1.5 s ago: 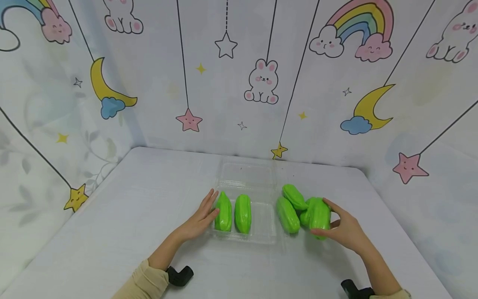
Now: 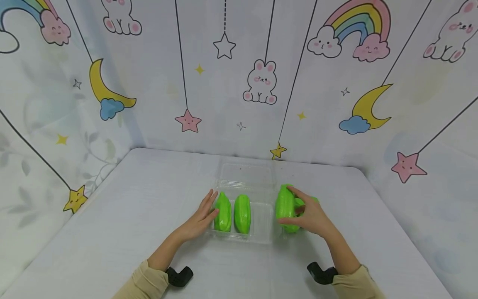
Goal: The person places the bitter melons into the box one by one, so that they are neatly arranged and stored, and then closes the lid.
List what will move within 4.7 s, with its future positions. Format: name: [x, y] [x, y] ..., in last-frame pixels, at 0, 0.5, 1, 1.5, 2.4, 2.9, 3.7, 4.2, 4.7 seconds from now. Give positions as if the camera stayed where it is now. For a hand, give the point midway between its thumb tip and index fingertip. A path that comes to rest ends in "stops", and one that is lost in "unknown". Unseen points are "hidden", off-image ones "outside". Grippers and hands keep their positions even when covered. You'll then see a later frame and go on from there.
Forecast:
green bitter melon: [285, 206] [274, 207] [264, 208] [259, 213] [254, 216] stops
right hand: [285, 204] [273, 205] [262, 208] [256, 212] [252, 216] [252, 215] [254, 210] [257, 205] [266, 200]

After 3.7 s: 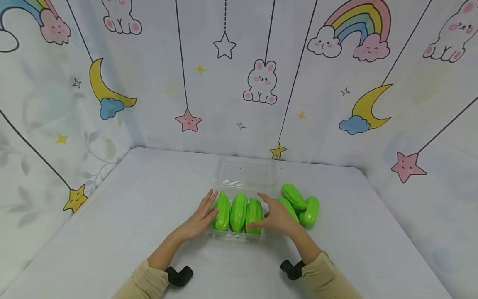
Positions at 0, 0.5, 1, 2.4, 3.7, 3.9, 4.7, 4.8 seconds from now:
right hand: [254, 210] [257, 205] [266, 199] [304, 197] [314, 205] [313, 206] [311, 210] [310, 210]

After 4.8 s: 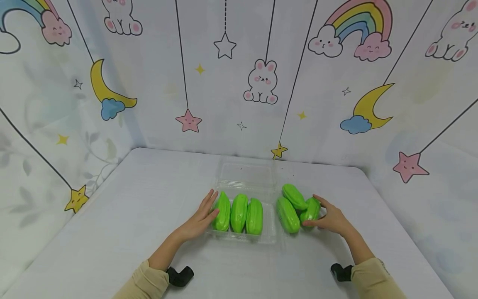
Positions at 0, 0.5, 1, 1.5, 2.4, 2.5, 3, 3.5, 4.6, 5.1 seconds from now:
green bitter melon: [310, 212] [310, 212] [311, 212] [316, 208] [319, 203] [318, 204] [312, 203] [305, 204] [288, 207] [279, 208]
right hand: [311, 210] [311, 210] [312, 211] [317, 208] [320, 202] [320, 202] [313, 201] [306, 202] [288, 205] [279, 208]

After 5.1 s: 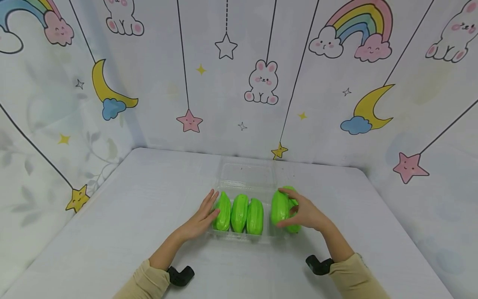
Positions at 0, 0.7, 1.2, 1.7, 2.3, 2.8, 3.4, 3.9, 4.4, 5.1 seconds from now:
green bitter melon: [280, 208] [273, 214] stops
green bitter melon: [291, 193] [291, 193] [291, 193] [291, 193] [291, 193] [291, 193] [291, 193] [291, 193] [296, 199] [297, 202]
right hand: [280, 208] [271, 213] [270, 215] [273, 209] [279, 203] [289, 199] [296, 197] [298, 199] stops

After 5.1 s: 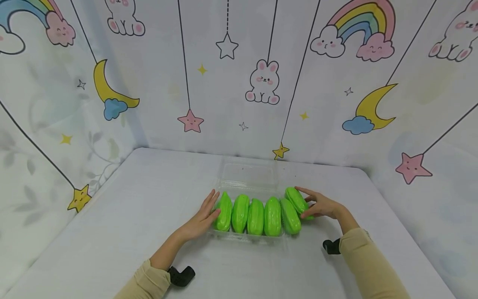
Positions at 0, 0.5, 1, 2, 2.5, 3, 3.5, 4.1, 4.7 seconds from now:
green bitter melon: [298, 203] [298, 203] [299, 204] [306, 199] [303, 196] [294, 195] [284, 193] [270, 192] [261, 192]
right hand: [300, 202] [303, 202] [301, 202] [308, 197] [304, 195] [296, 193] [285, 191] [272, 191] [262, 191]

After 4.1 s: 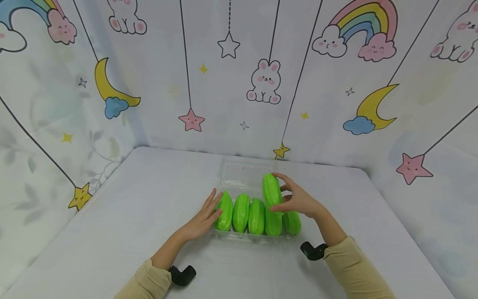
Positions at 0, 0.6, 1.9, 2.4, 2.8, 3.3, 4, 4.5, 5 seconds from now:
green bitter melon: [272, 192] [262, 191] [240, 202] [237, 205] stops
right hand: [273, 191] [263, 190] [239, 199] [235, 203] [232, 202] [235, 200] [247, 195] [259, 192] [273, 192]

